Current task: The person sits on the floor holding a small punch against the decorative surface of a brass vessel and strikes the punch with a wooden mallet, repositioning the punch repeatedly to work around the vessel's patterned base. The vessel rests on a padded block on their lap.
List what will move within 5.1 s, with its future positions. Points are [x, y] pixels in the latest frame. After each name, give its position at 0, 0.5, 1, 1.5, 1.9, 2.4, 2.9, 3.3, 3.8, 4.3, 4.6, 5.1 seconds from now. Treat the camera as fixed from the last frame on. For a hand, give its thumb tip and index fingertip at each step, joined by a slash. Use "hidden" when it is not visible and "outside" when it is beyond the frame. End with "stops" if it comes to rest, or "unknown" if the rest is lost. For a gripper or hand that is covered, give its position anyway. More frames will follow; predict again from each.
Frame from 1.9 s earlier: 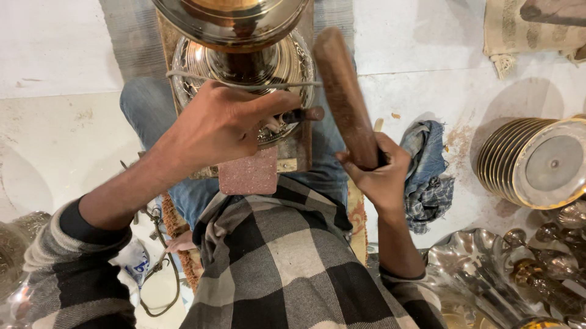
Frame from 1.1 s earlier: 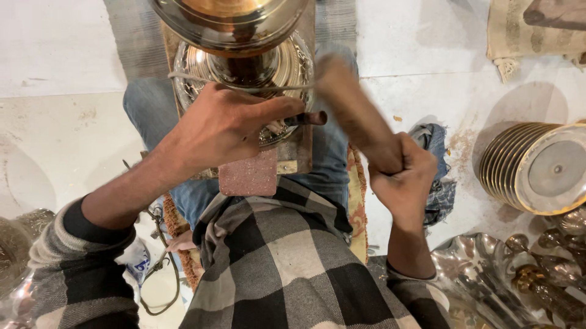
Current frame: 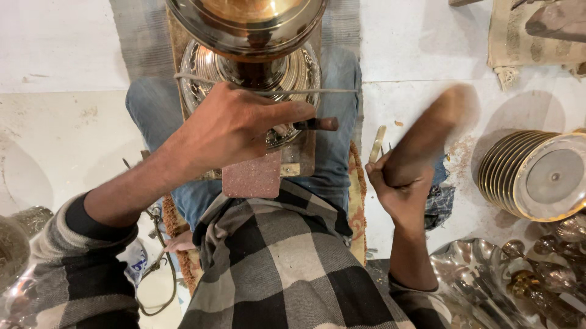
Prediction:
wooden mallet stick: [425, 139] [368, 133] [390, 134] [449, 146] [365, 130] [437, 134] [440, 145] [426, 146] [365, 139] [422, 155] [366, 140] [368, 143]
small dark metal punch: [312, 124] [314, 124] [313, 118] [313, 118] [308, 112] [306, 118] [308, 121] [310, 127] [312, 134] [317, 138] [313, 136] [202, 137]
left hand: [263, 119]/[303, 104] [266, 114]/[306, 106] [261, 111]/[306, 100] [259, 111]/[303, 99] [259, 102]/[303, 94] [257, 119]/[299, 100] [263, 118]/[299, 105] [268, 123]/[304, 112] [278, 143]/[305, 120] [279, 140]/[307, 123] [265, 136]/[307, 119] [221, 148]/[226, 140]
right hand: [380, 172]/[381, 167] [379, 171]/[385, 167] [353, 165]/[359, 166] [369, 167]/[379, 170] [368, 163]/[375, 158] [363, 157]/[376, 154] [368, 157]/[380, 160] [364, 158]/[372, 156] [365, 163]/[373, 168] [366, 162]/[370, 161] [374, 165]/[383, 155] [331, 173]/[337, 175]

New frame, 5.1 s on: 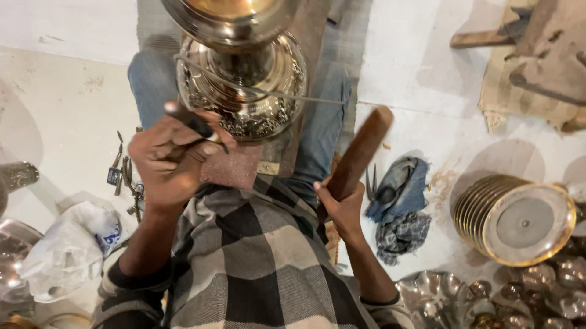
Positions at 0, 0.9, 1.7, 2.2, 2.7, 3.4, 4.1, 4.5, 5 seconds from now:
wooden mallet stick: [355, 160] [360, 132] [365, 76] [384, 75] [395, 66] [397, 134] [233, 124] [201, 114] [239, 115]
small dark metal punch: [192, 122] [188, 99] [187, 60] [196, 57] [165, 6] [232, 106] hidden hidden hidden
engraved brass vase: [240, 60] [264, 54] [255, 60] [262, 57] [246, 61] stops
grey cord: [259, 90] [259, 90] [260, 93] [262, 89] [265, 62] [233, 69] stops
left hand: [209, 136]/[214, 128] [206, 115]/[202, 96] [204, 66]/[205, 41] [215, 69]/[217, 44] [172, 3]/outside [247, 105]/[242, 95] [247, 121]/[245, 118] [252, 127]/[250, 126] [254, 125]/[259, 126]
right hand: [316, 182]/[321, 186] [316, 143]/[332, 124] [326, 86]/[336, 56] [337, 96]/[359, 56] [351, 87]/[357, 78] [321, 151]/[328, 147] [342, 157]/[357, 138] [335, 154]/[333, 129] [334, 154]/[346, 125]

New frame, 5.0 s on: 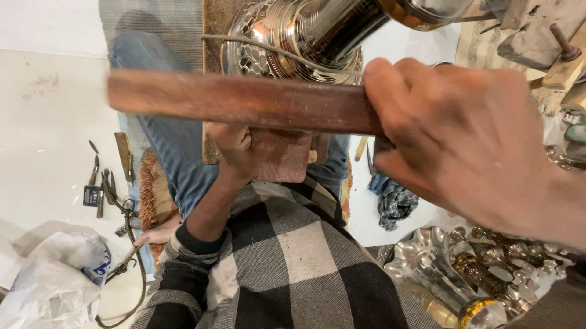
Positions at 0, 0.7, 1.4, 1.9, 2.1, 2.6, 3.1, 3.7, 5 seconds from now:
wooden mallet stick: [270, 104] [237, 98] [257, 109] [287, 73] [386, 102] [413, 146] [405, 130] [499, 120] [371, 113]
small dark metal punch: hidden hidden hidden hidden [321, 97] [335, 133] [339, 128] [335, 120] [333, 125]
left hand: [263, 115]/[266, 116] [264, 117]/[270, 111] [274, 118]/[270, 111] [271, 104]/[268, 78] [308, 119]/[321, 91] [313, 133]/[335, 113] [318, 117]/[340, 110] [313, 125]/[337, 102] [320, 129]/[343, 110]
right hand: [377, 133]/[395, 102] [380, 120]/[395, 98] [380, 142]/[400, 101] [356, 148]/[360, 128] [332, 159]/[340, 155] [376, 169]/[385, 167] [378, 166]/[388, 163] [393, 157]/[404, 161] [380, 157]/[389, 154]

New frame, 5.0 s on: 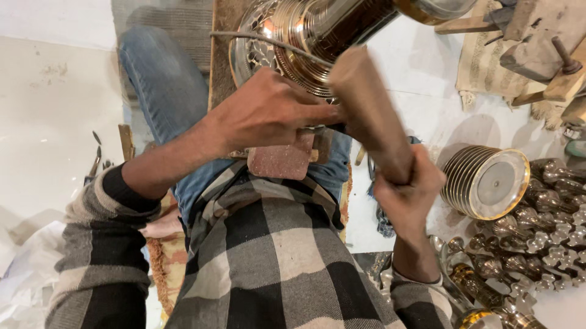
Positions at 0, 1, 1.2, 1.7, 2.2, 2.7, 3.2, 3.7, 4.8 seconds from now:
wooden mallet stick: [374, 117] [426, 91] [459, 93] [365, 85] [373, 67] [315, 85] [326, 67] [347, 67] [422, 99]
small dark metal punch: [335, 126] [334, 111] [335, 114] [322, 108] [316, 98] [318, 100] [319, 101] [321, 102] [292, 82]
left hand: [323, 130]/[346, 112] [314, 128]/[331, 98] [306, 123]/[329, 100] [291, 114]/[304, 103] [285, 96]/[315, 86] [293, 92]/[316, 87] [287, 93]/[315, 89] [294, 97]/[313, 92] [295, 102]/[305, 76]
right hand: [381, 161]/[390, 159] [379, 161]/[390, 151] [397, 146]/[409, 137] [396, 149]/[410, 127] [386, 128]/[404, 113] [398, 134]/[406, 107] [395, 130]/[409, 110] [396, 133]/[402, 114] [331, 144]/[338, 144]

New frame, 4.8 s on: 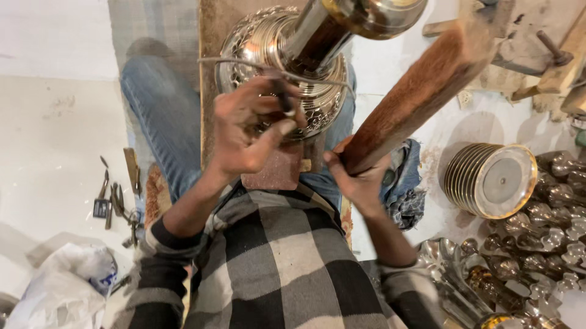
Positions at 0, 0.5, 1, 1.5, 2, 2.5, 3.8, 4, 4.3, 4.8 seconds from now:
wooden mallet stick: [412, 102] [356, 146] [360, 164] [359, 142] [456, 194] [394, 177] [404, 190] [360, 155] [378, 155] [405, 156]
small dark metal punch: [281, 96] [317, 135] [324, 140] [320, 134] [318, 140] [324, 142] [327, 150] [321, 136] [324, 137] [321, 132]
left hand: [286, 115]/[292, 90] [279, 120]/[317, 119] [294, 125]/[325, 125] [284, 118]/[322, 122] [281, 122]/[316, 123] [293, 131]/[317, 127] [287, 133]/[322, 134] [283, 124]/[321, 119] [286, 124]/[321, 121] [277, 127]/[314, 115]
right hand: [327, 152]/[334, 152] [323, 178]/[331, 179] [366, 172]/[369, 180] [358, 172]/[366, 169] [373, 172]/[382, 171] [371, 167]/[382, 168] [370, 178]/[376, 176] [362, 176]/[369, 175] [353, 172]/[361, 171] [375, 164]/[388, 161]

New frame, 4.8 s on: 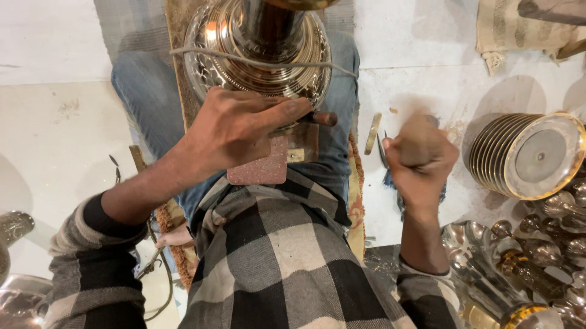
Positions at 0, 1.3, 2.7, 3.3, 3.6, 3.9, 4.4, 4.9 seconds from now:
wooden mallet stick: [417, 137] [366, 126] [370, 123] [366, 116] [356, 120] [390, 120] [413, 132] [384, 129]
small dark metal punch: [318, 118] [301, 115] [312, 119] [310, 115] [313, 110] [312, 110] [302, 113] [313, 113]
left hand: [272, 116]/[307, 100] [265, 108]/[296, 99] [268, 107]/[305, 101] [263, 104]/[306, 96] [262, 107]/[310, 91] [258, 110]/[307, 91] [264, 103]/[299, 97] [258, 104]/[308, 92]
right hand: [383, 147]/[398, 143] [387, 137]/[397, 134] [383, 152]/[390, 147] [381, 148]/[385, 146] [351, 144]/[359, 144] [379, 136]/[389, 139] [377, 140]/[389, 140] [384, 140]/[395, 133]

